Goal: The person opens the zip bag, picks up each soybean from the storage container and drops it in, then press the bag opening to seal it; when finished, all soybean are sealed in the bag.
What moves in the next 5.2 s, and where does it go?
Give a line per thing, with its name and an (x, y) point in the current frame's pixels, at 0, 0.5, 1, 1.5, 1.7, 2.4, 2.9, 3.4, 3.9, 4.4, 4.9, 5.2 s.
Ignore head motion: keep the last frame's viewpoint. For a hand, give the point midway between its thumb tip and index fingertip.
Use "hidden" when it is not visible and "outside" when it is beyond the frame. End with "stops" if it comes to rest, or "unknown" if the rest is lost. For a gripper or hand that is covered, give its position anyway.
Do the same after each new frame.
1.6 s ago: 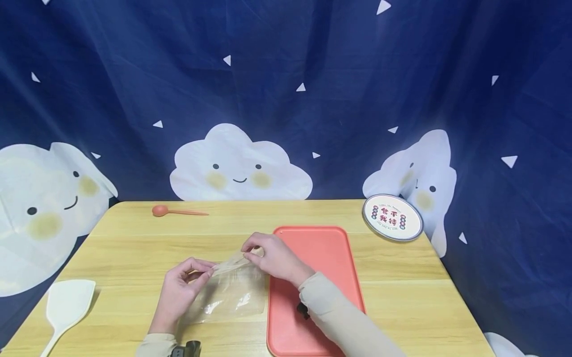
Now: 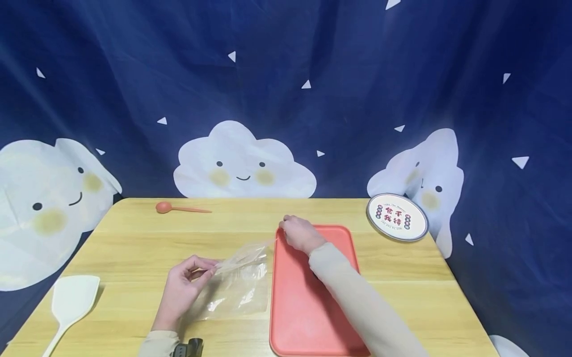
clear plastic zip bag: (238, 284) (237, 285) (236, 284) (235, 285) (235, 285) (235, 289) (235, 287) (231, 286) (232, 266) (259, 259) (282, 262) (292, 267)
left hand: (212, 272) (211, 273) (211, 274) (210, 274) (210, 274) (212, 274) (209, 270) (198, 257) (187, 244) (209, 236) (267, 229) (278, 231)
right hand: (282, 233) (284, 235) (289, 233) (275, 234) (261, 243) (241, 258) (260, 240) (263, 242) (269, 226) (307, 211) (296, 221) (282, 232)

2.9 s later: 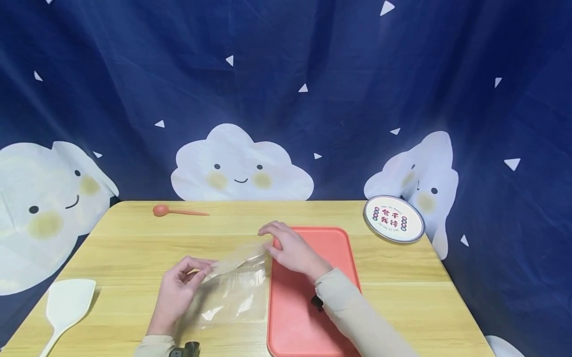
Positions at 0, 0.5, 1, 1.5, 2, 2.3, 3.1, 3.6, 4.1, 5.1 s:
clear plastic zip bag: (232, 289) (229, 288) (230, 268) (256, 260) (280, 263) (289, 268) (290, 267) (284, 268) (278, 270) (245, 275)
left hand: (206, 272) (196, 260) (185, 245) (207, 237) (265, 230) (275, 232) (266, 235) (247, 234) (238, 233) (191, 243)
right hand: (258, 242) (260, 244) (266, 228) (304, 212) (293, 222) (279, 233) (293, 236) (311, 236) (330, 235) (302, 247)

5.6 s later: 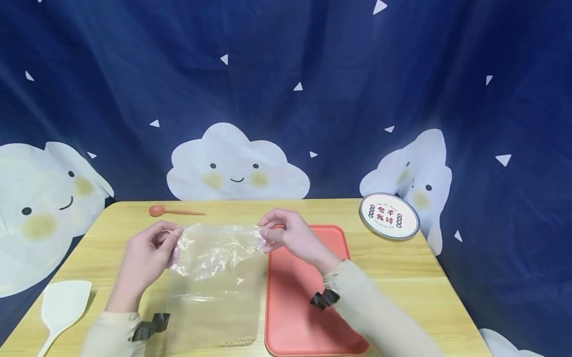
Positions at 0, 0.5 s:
left hand: (178, 233) (193, 233)

